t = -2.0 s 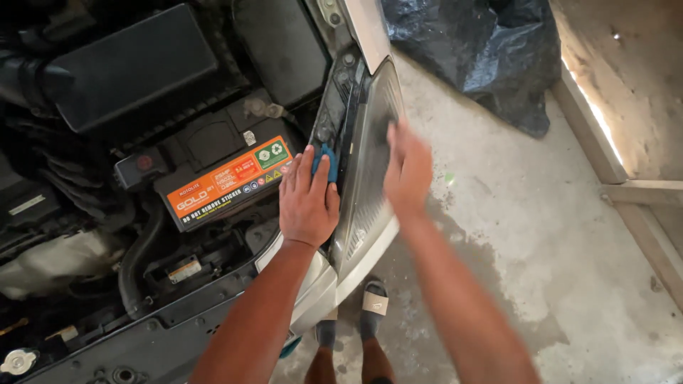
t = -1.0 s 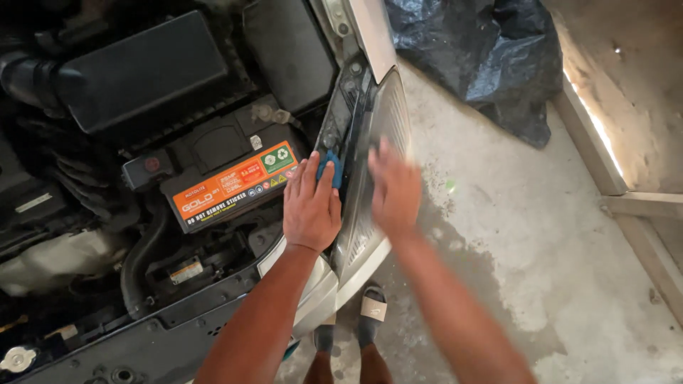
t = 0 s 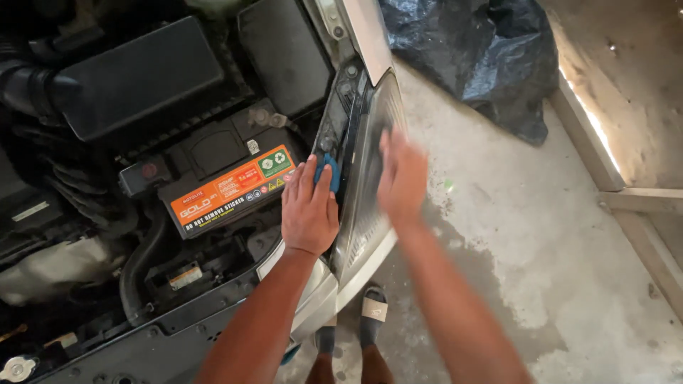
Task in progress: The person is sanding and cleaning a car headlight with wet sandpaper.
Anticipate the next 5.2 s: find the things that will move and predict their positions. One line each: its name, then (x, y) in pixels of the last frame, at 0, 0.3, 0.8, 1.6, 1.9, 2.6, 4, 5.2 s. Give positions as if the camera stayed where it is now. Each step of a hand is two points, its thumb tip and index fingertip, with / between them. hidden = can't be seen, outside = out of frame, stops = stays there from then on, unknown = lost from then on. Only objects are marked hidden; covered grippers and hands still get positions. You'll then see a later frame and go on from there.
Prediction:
dark folded sandpaper: (387, 139) (391, 150) (392, 153) (388, 160) (398, 93) (379, 168) (392, 101) (384, 207)
right hand: (387, 158)/(385, 138) (392, 169)/(387, 153) (392, 160)/(391, 145) (394, 174)/(389, 150) (406, 118)/(402, 95) (388, 179)/(374, 154) (399, 128)/(394, 101) (379, 200)/(391, 189)

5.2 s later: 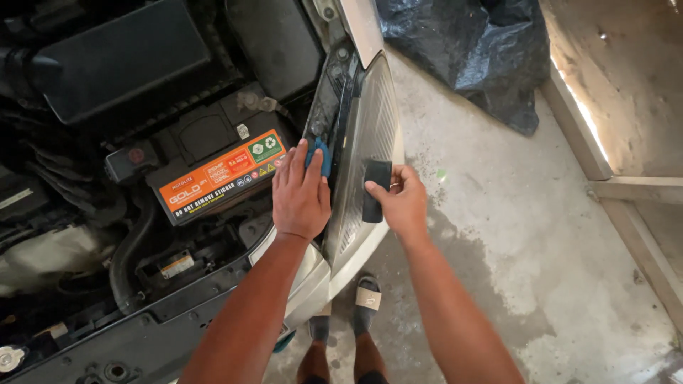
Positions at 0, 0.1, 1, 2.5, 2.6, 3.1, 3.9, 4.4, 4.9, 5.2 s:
dark folded sandpaper: (376, 190) (387, 182) (376, 129) (365, 189) (373, 145) (372, 137) (368, 178) (372, 162) (381, 137) (383, 75)
right hand: (370, 183)/(383, 172) (379, 177)/(390, 170) (378, 153)/(378, 140) (370, 196)/(362, 176) (377, 164)/(365, 141) (378, 165)/(367, 136) (369, 187)/(366, 162) (373, 176)/(369, 151) (380, 152)/(377, 125) (384, 99)/(383, 74)

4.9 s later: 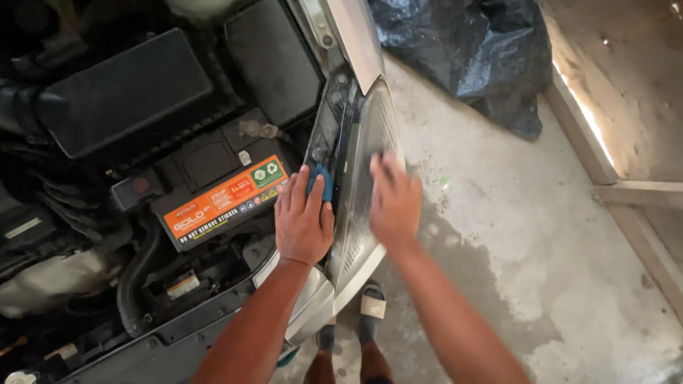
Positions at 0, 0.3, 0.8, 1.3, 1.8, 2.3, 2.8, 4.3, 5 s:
dark folded sandpaper: (381, 162) (383, 101) (390, 101) (396, 114) (404, 143) (402, 133) (401, 135) (402, 128) (394, 105)
small blue cloth: (320, 183) (323, 183) (324, 181) (340, 177) (357, 110) stops
left hand: (328, 204)/(321, 176) (329, 205)/(321, 177) (330, 205)/(322, 176) (363, 206)/(369, 182) (374, 127)/(354, 96) (379, 132)/(361, 98) stops
right hand: (381, 177)/(377, 151) (384, 124)/(382, 100) (388, 121)/(389, 98) (395, 128)/(396, 106) (405, 142)/(402, 126) (405, 144)/(402, 132) (405, 139)/(402, 127) (404, 127)/(400, 116) (400, 118)/(397, 107)

